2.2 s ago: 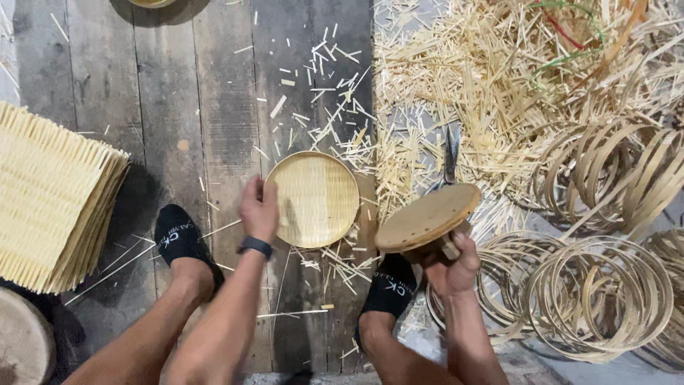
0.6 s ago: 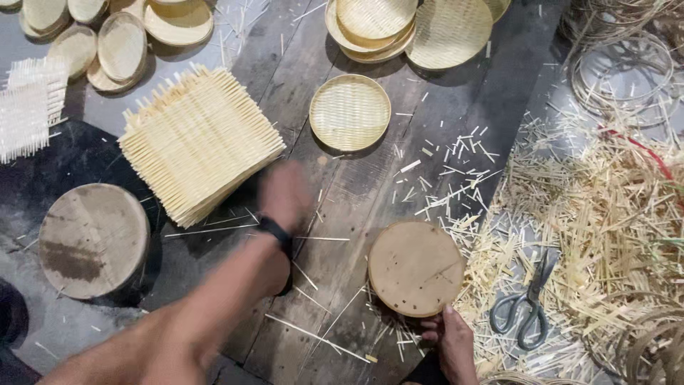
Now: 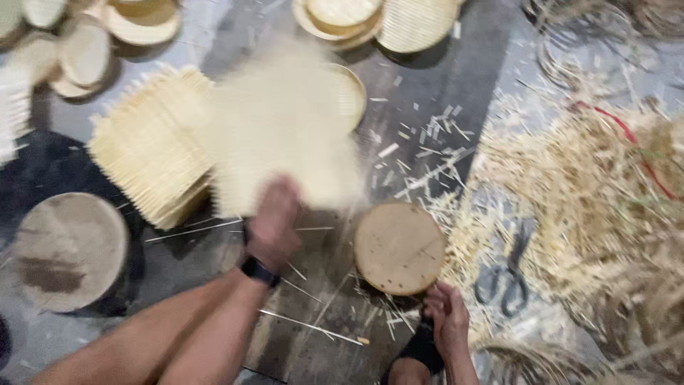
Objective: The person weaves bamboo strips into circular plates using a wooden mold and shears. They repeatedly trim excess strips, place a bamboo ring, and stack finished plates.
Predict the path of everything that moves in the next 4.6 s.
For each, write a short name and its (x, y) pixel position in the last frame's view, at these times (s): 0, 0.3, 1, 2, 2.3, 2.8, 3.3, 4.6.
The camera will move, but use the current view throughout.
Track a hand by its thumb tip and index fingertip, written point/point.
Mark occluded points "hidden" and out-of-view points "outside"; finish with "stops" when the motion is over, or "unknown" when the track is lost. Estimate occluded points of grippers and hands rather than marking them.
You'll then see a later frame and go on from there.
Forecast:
woven bamboo mat: (284, 134) (399, 253) (384, 242) (399, 248) stops
thin bamboo ring: hidden hidden hidden outside outside outside outside (436, 380)
left hand: (294, 215)/(299, 194) (392, 314)/(409, 295) (373, 239)/(366, 228) (424, 270)/(424, 247) (499, 327)/(515, 322) (478, 367)/outside (439, 300)/(431, 381) (432, 276)/(412, 302)
right hand: (460, 288)/(437, 283) (448, 277)/(448, 269) (501, 287)/(524, 280) outside outside outside outside (543, 350)/outside

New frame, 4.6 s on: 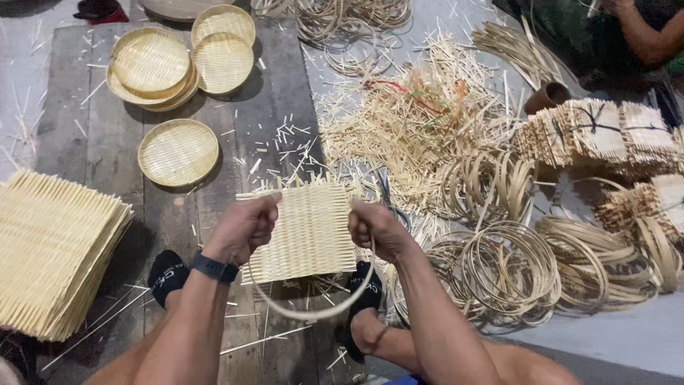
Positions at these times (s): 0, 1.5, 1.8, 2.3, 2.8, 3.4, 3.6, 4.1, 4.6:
thin bamboo ring: (312, 257) (293, 221) (294, 224) (293, 223) (291, 223) (293, 208) stops
left hand: (274, 195)/(271, 217) (259, 227)/(251, 221) (263, 230)/(255, 225) (259, 229)/(252, 227) (259, 227)/(252, 227) (283, 176)/(284, 178) (281, 174)/(283, 175) (284, 167)/(282, 175) (289, 167)/(285, 174)
right hand: (356, 201)/(366, 227) (328, 210)/(331, 206) (329, 211)/(333, 209) (324, 207)/(329, 206) (323, 209)/(325, 208) (284, 249)/(276, 218) (281, 227)/(281, 202) (295, 169)/(294, 172) (300, 159)/(301, 177)

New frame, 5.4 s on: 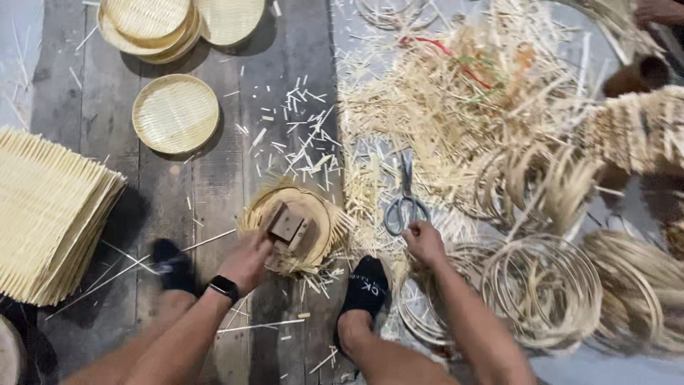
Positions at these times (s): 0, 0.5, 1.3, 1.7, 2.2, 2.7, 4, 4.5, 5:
round wooden mold: (293, 226) (303, 201) (305, 210) (312, 212) (315, 213) (316, 209) (317, 211) stops
woven bamboo mat: (294, 226) (307, 213) (307, 220) (311, 222) (313, 224) (311, 218) (316, 217) stops
dark metal shears: (406, 196) (409, 211) (366, 213) (366, 210) (358, 209) (361, 207) (363, 201) (369, 206) (369, 203)
left hand: (267, 257)/(270, 243) (322, 222)/(292, 180) (332, 224)/(303, 185) (332, 237)/(319, 190) (324, 248)/(331, 200) (338, 220)/(319, 187) (340, 224)/(311, 189) (336, 236)/(325, 189) (324, 243)/(335, 199)
right hand: (401, 228)/(412, 222) (392, 222)/(401, 212) (368, 216)/(381, 208) (369, 214)/(383, 203) (373, 215)/(386, 206) (375, 212)/(388, 207) (385, 213)/(390, 201) stops

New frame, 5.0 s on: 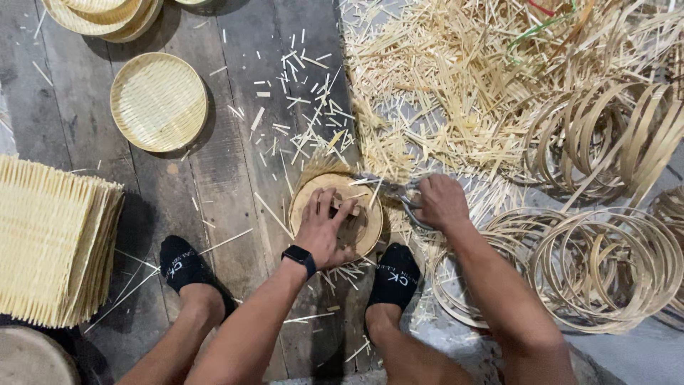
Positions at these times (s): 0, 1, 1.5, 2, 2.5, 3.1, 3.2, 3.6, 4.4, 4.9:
round wooden mold: (337, 217) (337, 214) (340, 220) (338, 221) (336, 224) (344, 227) (345, 229) (347, 231) (343, 221) (341, 222)
woven bamboo mat: (337, 217) (339, 215) (342, 220) (338, 220) (336, 223) (347, 226) (349, 226) (352, 227) (339, 224) (337, 224)
dark metal shears: (393, 187) (383, 189) (385, 183) (385, 193) (386, 191) (444, 166) stops
left hand: (345, 251)/(353, 200) (364, 235)/(343, 193) (356, 250)/(357, 207) (351, 252)/(356, 209) (344, 259)/(358, 217) (335, 178)/(327, 176) (341, 179)/(332, 183) (347, 185)/(339, 181) (291, 225)/(305, 224) (328, 256)/(334, 251)
right hand: (413, 204)/(424, 189) (408, 199)/(420, 186) (407, 203)/(424, 196) (404, 212)/(419, 196) (411, 204)/(417, 195) (378, 205)/(382, 200) (373, 205)/(378, 202) (375, 204)/(380, 204) (380, 236)/(374, 235) (373, 243)/(370, 249)

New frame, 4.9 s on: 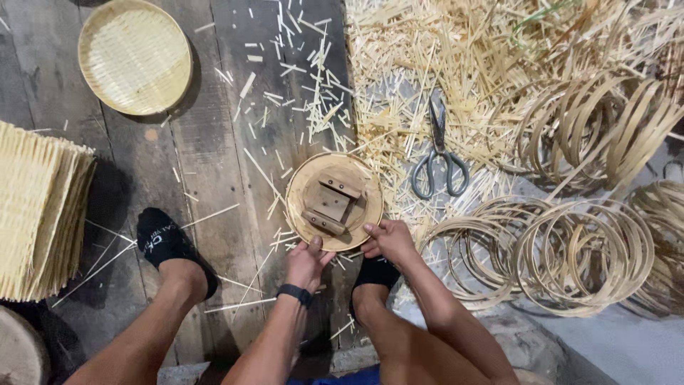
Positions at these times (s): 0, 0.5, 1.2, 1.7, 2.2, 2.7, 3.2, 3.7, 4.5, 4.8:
round wooden mold: (333, 201) (332, 193) (382, 211) (337, 218) (297, 204) (297, 204) hidden hidden hidden hidden
woven bamboo mat: (333, 202) (310, 196) (185, 61) outside outside outside outside hidden hidden hidden
woven bamboo mat: (21, 209) (21, 209) (21, 209) (21, 209) (21, 209) outside (261, 182) (306, 204) (302, 196) (299, 200)
left hand: (318, 235)/(325, 230) (310, 216)/(306, 188) (142, 67)/(155, 69) (308, 198)/(316, 207) (105, 190)/(64, 173) outside (247, 257)/(249, 244) (246, 208)/(239, 201) (288, 246)/(270, 244) (309, 250)/(315, 247)
right hand: (365, 224)/(362, 230) (342, 208)/(339, 192) (414, 215)/(392, 201) (370, 213)/(347, 208) (333, 225)/(328, 220) (336, 226)/(332, 234) (375, 205)/(351, 206) (352, 208)/(352, 199) (539, 216)/(545, 206) (582, 297)/(589, 292)

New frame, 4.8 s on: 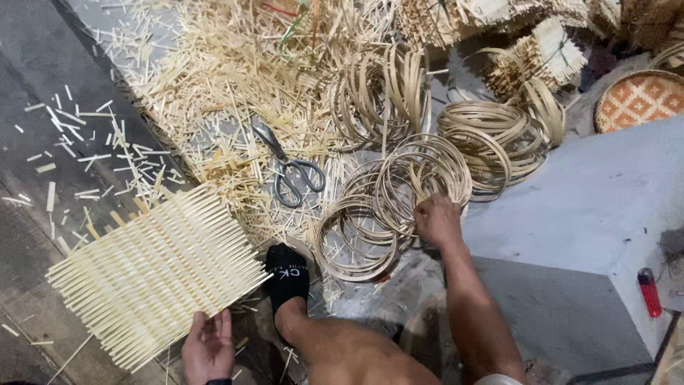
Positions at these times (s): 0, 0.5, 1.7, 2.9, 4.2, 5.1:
thin bamboo ring: (422, 184) (389, 214) (131, 308) (138, 297) (130, 275) (138, 270)
left hand: (194, 312)/(200, 306) (206, 326)/(220, 315) (36, 351)/(51, 352) (81, 327)/(70, 327) (89, 240)/(88, 232) (92, 218)/(106, 229)
right hand: (416, 213)/(419, 207) (397, 220)/(394, 217) (183, 252)/(184, 245) (179, 257)/(181, 246) (151, 326)/(117, 290) (110, 209)/(125, 211)

